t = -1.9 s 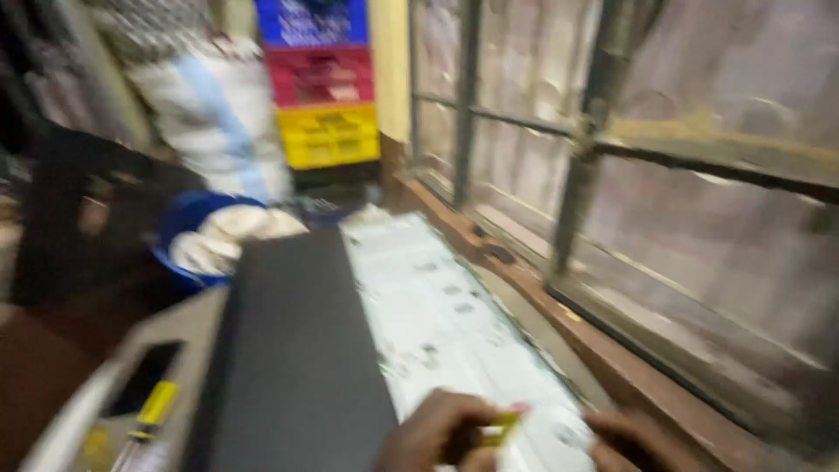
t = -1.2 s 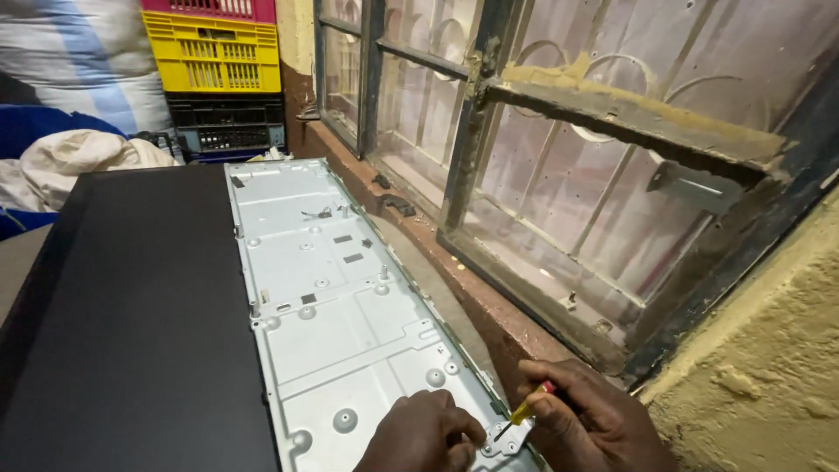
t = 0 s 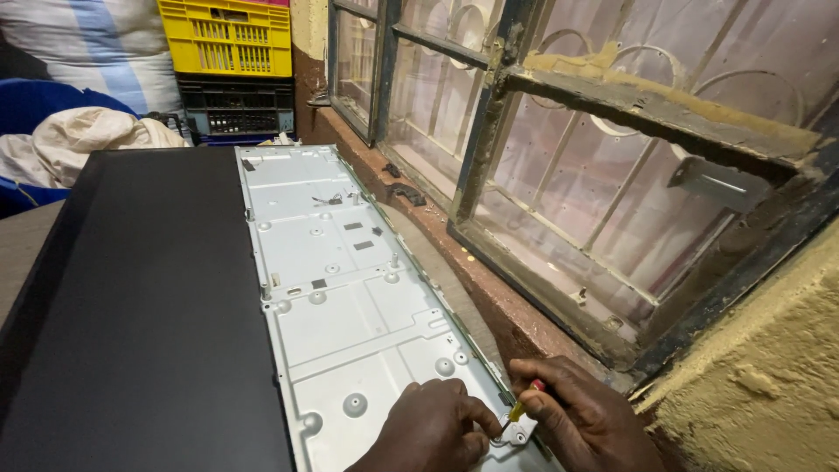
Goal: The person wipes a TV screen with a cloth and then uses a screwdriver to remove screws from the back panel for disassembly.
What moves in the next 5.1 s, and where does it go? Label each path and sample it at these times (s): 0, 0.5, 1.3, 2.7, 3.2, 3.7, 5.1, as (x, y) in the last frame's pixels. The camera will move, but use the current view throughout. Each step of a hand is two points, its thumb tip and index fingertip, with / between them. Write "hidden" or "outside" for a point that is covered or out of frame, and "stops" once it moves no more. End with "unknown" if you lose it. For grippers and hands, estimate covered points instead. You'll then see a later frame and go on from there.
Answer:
small yellow screwdriver with red cap: (519, 408) (518, 411) (513, 412) (513, 416) (508, 417) stops
right hand: (528, 403)/(516, 375) (528, 406)/(511, 376) (516, 410)/(506, 384) (504, 400)/(504, 347) (516, 404)/(498, 349) (500, 404)/(499, 368) (517, 408)/(505, 388)

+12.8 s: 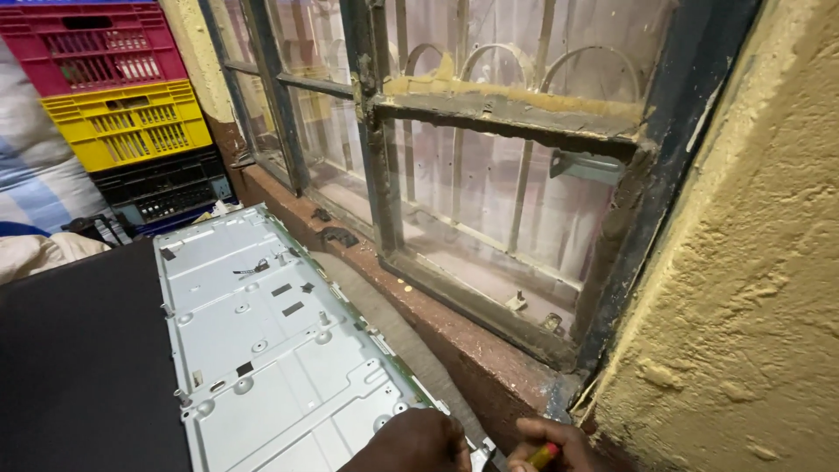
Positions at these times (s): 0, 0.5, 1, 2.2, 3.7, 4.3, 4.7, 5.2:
small yellow screwdriver with red cap: (537, 460) (530, 447) (520, 441) (499, 444) (491, 442) (477, 452) hidden hidden
right hand: (536, 433)/(518, 449) (511, 451)/(521, 416) (501, 454)/(509, 410) (492, 462)/(479, 414) (483, 458)/(473, 408) (461, 471)/(458, 433) (454, 457)/(446, 412) (462, 463)/(437, 418)

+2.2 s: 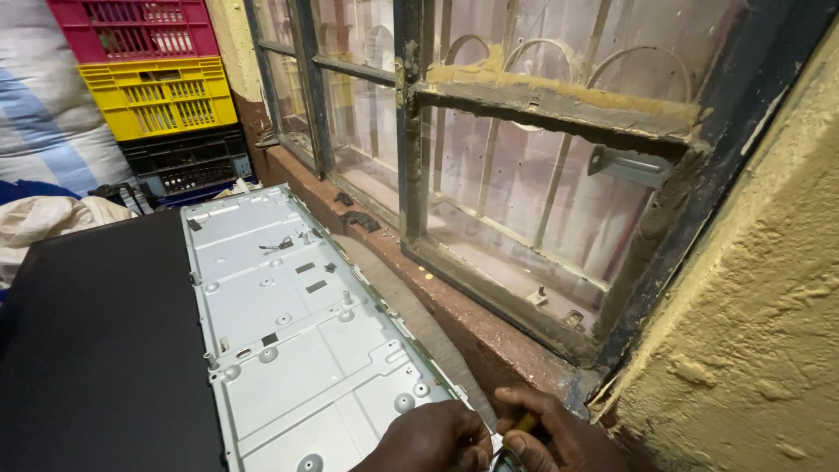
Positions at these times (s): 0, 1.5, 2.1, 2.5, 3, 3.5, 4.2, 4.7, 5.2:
small yellow screwdriver with red cap: (522, 427) (515, 424) (504, 431) hidden hidden hidden hidden hidden (494, 439)
right hand: (515, 443)/(503, 397) (508, 439)/(498, 391) (487, 449)/(487, 412) (483, 433)/(476, 391) (491, 440)/(468, 396) (492, 433)/(477, 394) (490, 430)/(481, 390) (476, 418)/(477, 399) (499, 422)/(472, 371)

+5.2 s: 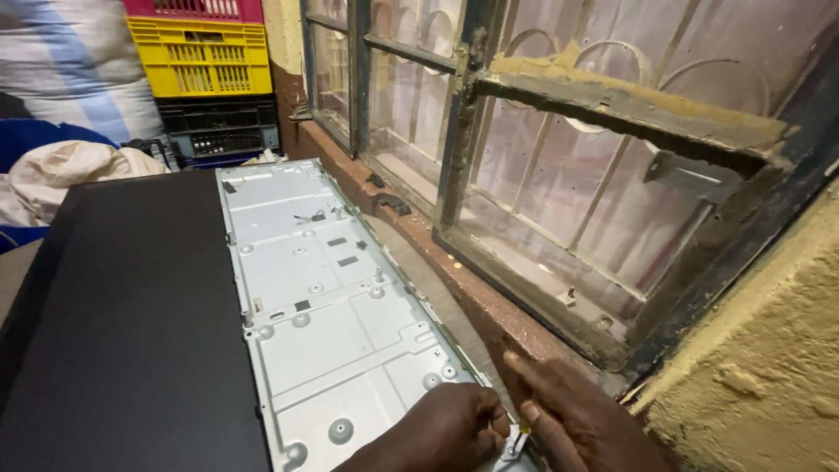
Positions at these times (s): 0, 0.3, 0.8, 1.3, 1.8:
right hand: (530, 413)/(506, 360) (526, 401)/(512, 360) (526, 420)/(508, 362) (503, 417)/(505, 384) (508, 415)/(507, 357)

